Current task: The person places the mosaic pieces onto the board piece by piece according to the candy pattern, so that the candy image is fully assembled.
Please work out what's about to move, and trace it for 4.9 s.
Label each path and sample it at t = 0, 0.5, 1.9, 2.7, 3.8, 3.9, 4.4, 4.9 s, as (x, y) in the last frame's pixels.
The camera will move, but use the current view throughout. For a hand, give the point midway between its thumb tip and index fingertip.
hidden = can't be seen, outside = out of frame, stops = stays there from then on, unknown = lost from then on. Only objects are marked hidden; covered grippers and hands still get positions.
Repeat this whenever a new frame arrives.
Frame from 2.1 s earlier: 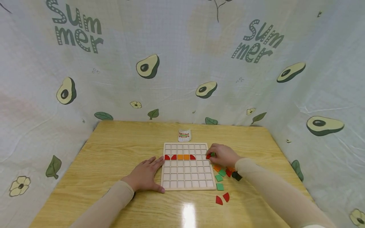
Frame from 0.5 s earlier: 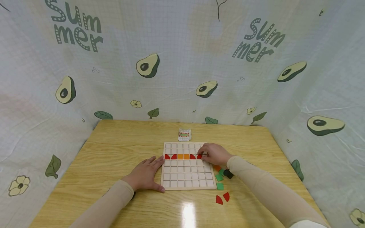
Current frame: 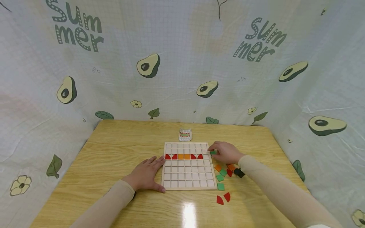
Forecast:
orange square tile: hidden (229, 158) (230, 157) (227, 155) (174, 161) (172, 163) (168, 163) (168, 163)
right hand: (212, 155) (233, 157) (233, 159) (230, 157) (174, 163) (172, 163) (168, 164) (169, 164)

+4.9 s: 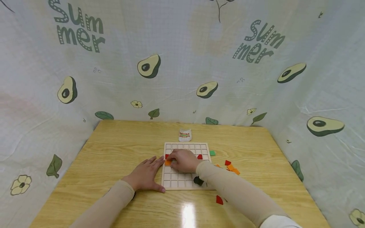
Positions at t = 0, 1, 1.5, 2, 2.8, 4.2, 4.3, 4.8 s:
green square tile: (213, 153) (213, 153) (213, 153) (213, 155) (217, 155) (192, 155) (187, 157) (176, 162)
right hand: (169, 164) (222, 162) (217, 156) (215, 156) (219, 157) (193, 157) (187, 159) (175, 163)

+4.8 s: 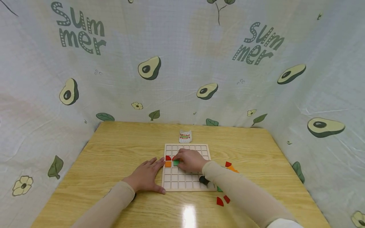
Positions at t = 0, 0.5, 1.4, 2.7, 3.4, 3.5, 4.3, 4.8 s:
green square tile: (223, 174) (223, 174) (223, 174) (221, 172) (222, 169) (222, 168) (200, 162) (181, 164)
right hand: (176, 164) (175, 165) (223, 172) (223, 175) (224, 171) (224, 170) (201, 163) (182, 166)

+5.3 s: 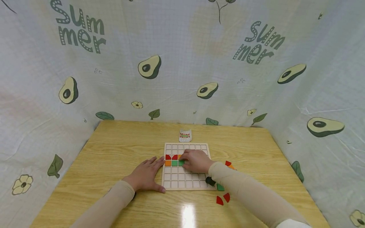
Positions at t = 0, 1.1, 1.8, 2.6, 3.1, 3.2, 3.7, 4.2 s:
green square tile: (220, 179) (220, 179) (220, 178) (221, 175) (218, 167) (215, 165) (193, 162) (188, 164)
right hand: (182, 165) (221, 181) (222, 180) (223, 177) (220, 169) (217, 167) (195, 163) (189, 165)

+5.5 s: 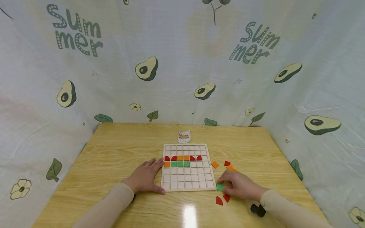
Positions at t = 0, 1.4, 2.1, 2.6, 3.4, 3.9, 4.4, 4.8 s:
green square tile: (220, 187) (221, 184) (218, 171) (197, 163) (193, 164) stops
right hand: (222, 190) (223, 187) (221, 173) (199, 165) (196, 165) (215, 164) (217, 167) (217, 168)

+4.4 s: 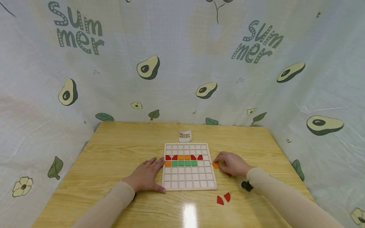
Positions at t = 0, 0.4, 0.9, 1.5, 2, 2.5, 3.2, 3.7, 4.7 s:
orange square tile: (216, 165) (216, 166) (218, 164) (223, 162) (208, 161) (201, 163) stops
right hand: (218, 167) (218, 167) (219, 167) (225, 165) (209, 163) (202, 165) (202, 165) (216, 163) (225, 165)

